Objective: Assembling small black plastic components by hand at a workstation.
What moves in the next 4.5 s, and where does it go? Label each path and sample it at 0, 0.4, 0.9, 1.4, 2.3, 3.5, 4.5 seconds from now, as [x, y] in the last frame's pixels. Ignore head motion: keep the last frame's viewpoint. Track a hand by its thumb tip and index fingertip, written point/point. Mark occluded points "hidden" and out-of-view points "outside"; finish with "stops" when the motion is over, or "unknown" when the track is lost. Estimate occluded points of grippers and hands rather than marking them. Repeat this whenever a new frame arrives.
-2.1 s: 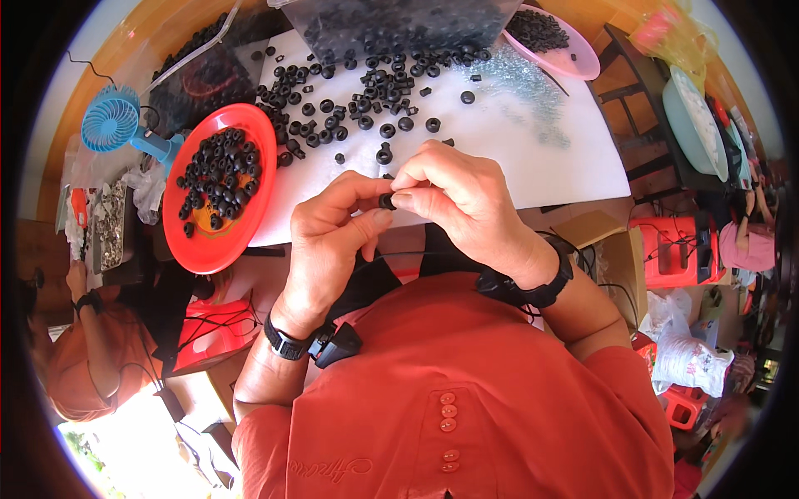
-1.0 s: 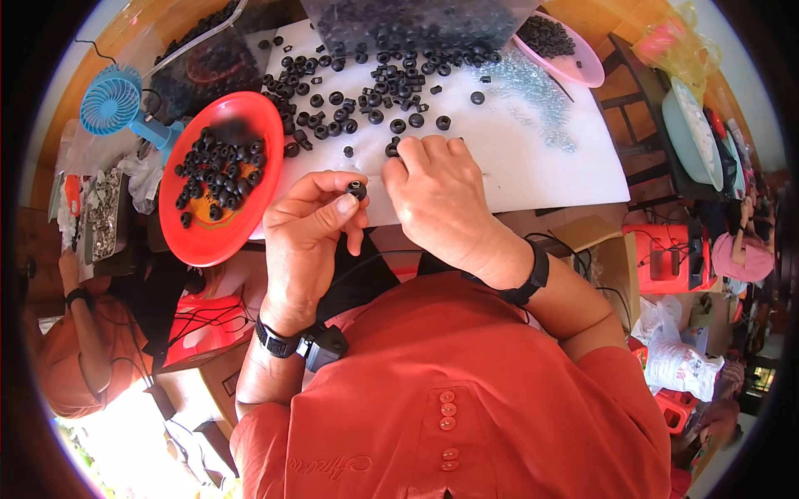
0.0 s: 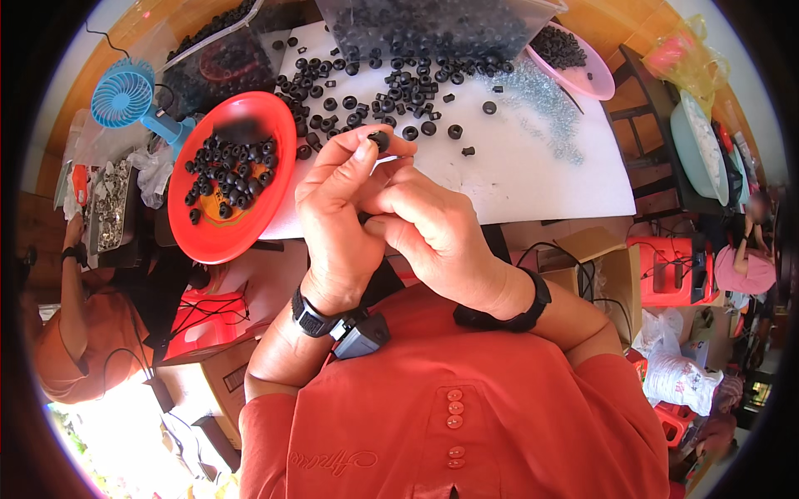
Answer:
round black plastic knob: [378, 141] [377, 145] [378, 152] [388, 178] [392, 191] [394, 202] [400, 199]
small black plastic insert: [363, 218] [362, 216] [381, 189] [400, 162] [394, 182] [400, 194] hidden
left hand: [361, 143]/[381, 134] [361, 147]/[382, 133] [365, 159]/[377, 143] [380, 187]/[387, 168] [387, 196]/[392, 181] [388, 203]/[391, 192] [389, 192]/[395, 187]
right hand: [383, 218]/[377, 207] [378, 212]/[373, 204] [372, 223]/[373, 212] [404, 166]/[416, 155] [402, 189]/[413, 178] [406, 199]/[420, 195] [397, 208]/[411, 200]

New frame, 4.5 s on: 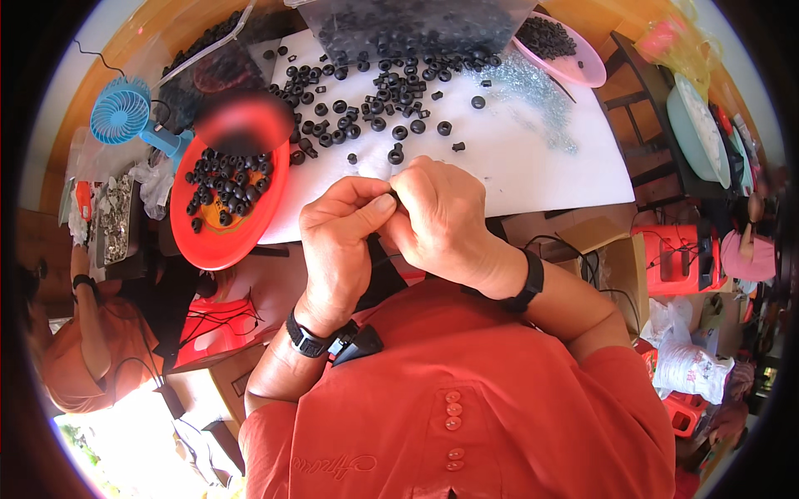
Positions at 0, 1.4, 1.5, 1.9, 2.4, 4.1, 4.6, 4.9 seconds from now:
round black plastic knob: [478, 102] [478, 102] [478, 102] [478, 102] hidden hidden [393, 185] [389, 185]
left hand: [382, 192]/[389, 186] [392, 184]/[388, 163] [405, 185]/[403, 164] [450, 154]/[458, 138] [462, 107]/[473, 96] [398, 187]/[407, 179] [385, 187]/[396, 168] [381, 186]/[394, 170]
right hand: [391, 206]/[403, 198] [498, 119]/[494, 110] [497, 119]/[493, 110] [495, 134]/[493, 128] [486, 147]/[487, 140] [418, 216]/[415, 191] [468, 150]/[468, 147] [467, 149]/[462, 144]

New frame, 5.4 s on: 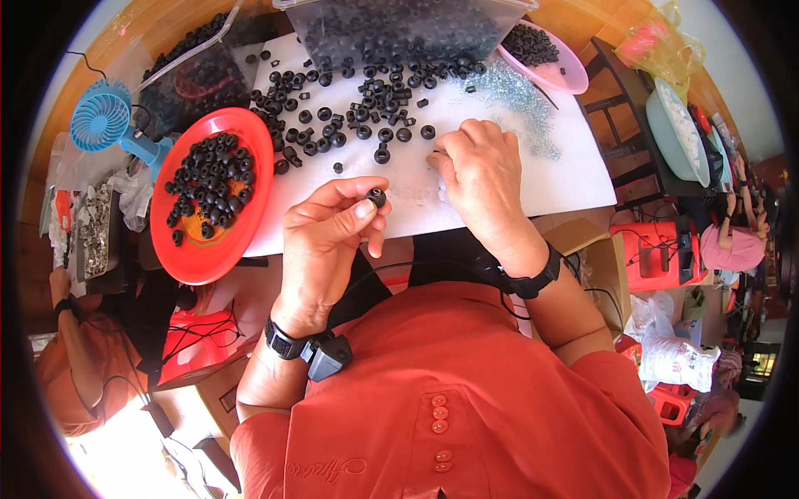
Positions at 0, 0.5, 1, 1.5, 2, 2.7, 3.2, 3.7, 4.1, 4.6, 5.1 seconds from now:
round black plastic knob: [376, 197] [385, 194] [386, 202] [385, 201] [385, 201] [392, 202] [308, 182] [226, 165] hidden hidden hidden
small black plastic insert: [437, 151] [400, 177] [385, 193] hidden hidden hidden hidden hidden hidden hidden hidden
left hand: [369, 200]/[381, 182] [377, 199]/[384, 183] [380, 198]/[381, 183] [379, 204]/[380, 190] [379, 202]/[383, 192] [384, 198]/[396, 204] [386, 205]/[393, 214] [228, 177]/[225, 164] [427, 129]/[422, 68] [449, 123]/[454, 74] [448, 153]/[473, 113]
right hand: [439, 158]/[444, 156] [405, 178]/[417, 174] [383, 189]/[404, 187] [396, 206]/[405, 200] [387, 225]/[400, 214] [389, 214]/[407, 202] [385, 218]/[406, 209] [442, 173]/[455, 150] [451, 169]/[452, 143] [454, 175]/[462, 160] [471, 173]/[481, 162]

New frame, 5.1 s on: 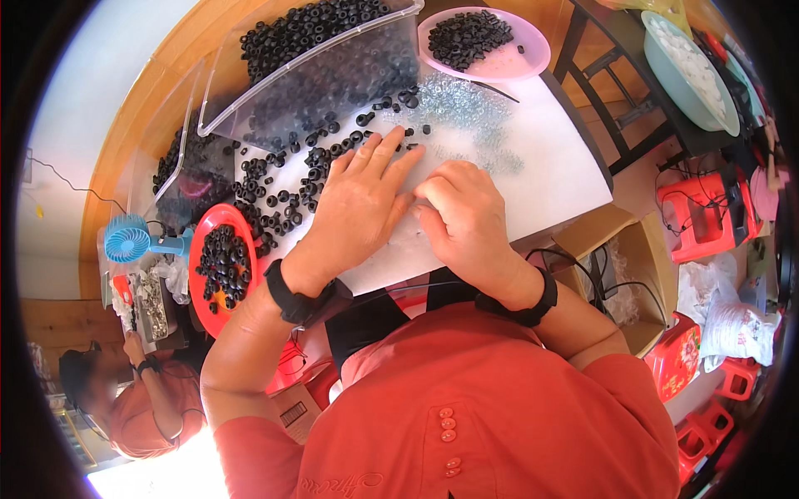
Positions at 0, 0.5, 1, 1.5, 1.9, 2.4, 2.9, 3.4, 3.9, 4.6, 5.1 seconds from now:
round black plastic knob: hidden hidden [345, 230] [345, 230] [345, 230] [345, 230] [353, 226] [347, 232] [352, 235] [346, 249] [329, 260]
tiny silver metal nut: hidden hidden hidden hidden hidden hidden hidden hidden [370, 222] [341, 239] [328, 241]
left hand: [403, 195]/[416, 145] [386, 253]/[396, 214] [334, 276]/[335, 255] [339, 252]/[334, 242] [317, 258]/[310, 246] [330, 256]/[323, 246] [357, 235]/[350, 226] [350, 235]/[340, 229] [355, 236]/[348, 227] [333, 249]/[348, 232] [326, 254]/[339, 239]
right hand: [425, 212]/[428, 201] [424, 211]/[427, 200] [420, 177]/[414, 170] [383, 184]/[372, 183] [384, 186]/[378, 180] [378, 193]/[374, 189] [379, 194]/[376, 190] [385, 193]/[382, 188] [380, 222]/[373, 217] [351, 246]/[351, 236] [344, 279]/[330, 263]

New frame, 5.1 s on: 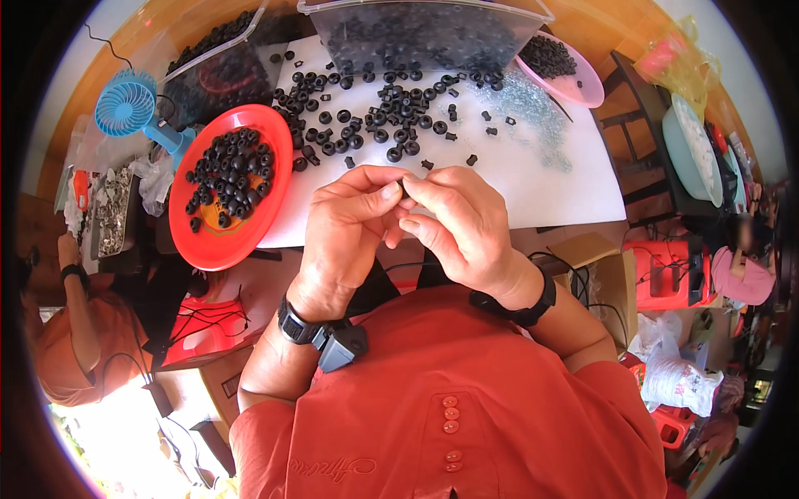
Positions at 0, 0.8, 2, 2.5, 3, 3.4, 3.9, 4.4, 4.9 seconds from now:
round black plastic knob: [402, 187] [373, 173] [356, 142] [364, 161] [387, 184] [390, 188] [388, 191] [389, 194] [393, 195]
small black plastic insert: [427, 163] hidden [355, 228] [359, 238] [398, 172] [393, 175] [394, 183] [396, 185] [399, 187]
tiny silver metal nut: [406, 168] [375, 168] hidden hidden hidden hidden hidden hidden hidden
left hand: [391, 183]/[406, 174] [364, 172]/[378, 155] [345, 144]/[356, 125] [355, 165]/[362, 146] [380, 186]/[387, 169] [382, 189]/[389, 177] [383, 193]/[387, 181] [387, 196]/[388, 186] [390, 197]/[390, 186]
right hand: [409, 213]/[413, 187] [438, 171]/[436, 166] [367, 227]/[367, 215] [368, 240]/[380, 234] [405, 175]/[417, 169] [396, 177]/[408, 173] [401, 189]/[408, 187] [397, 189]/[409, 184] [408, 187]/[413, 187]

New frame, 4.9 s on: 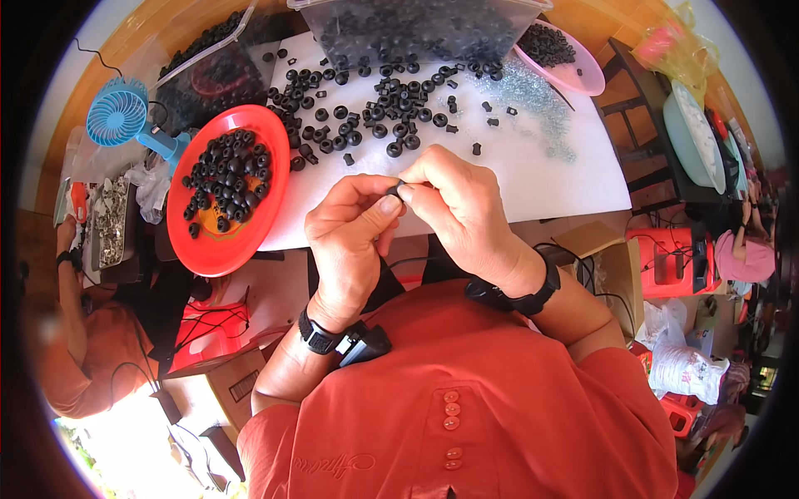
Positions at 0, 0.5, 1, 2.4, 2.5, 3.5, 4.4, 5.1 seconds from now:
round black plastic knob: [395, 192] [395, 191] [409, 200] [409, 222] [410, 220] [422, 207] hidden [293, 191]
left hand: [392, 194]/[392, 184] [387, 192]/[391, 183] [397, 198]/[406, 207] [398, 214]/[404, 223] [398, 218]/[402, 224] [418, 222]/[420, 204] [427, 222]/[420, 207] [295, 200]/[285, 186]
right hand: [410, 184]/[415, 184] [402, 213]/[415, 200] [405, 205]/[421, 191] [397, 230]/[417, 213] [399, 229]/[419, 210] [432, 211]/[423, 200] [440, 203]/[447, 195] [488, 187]/[495, 183]

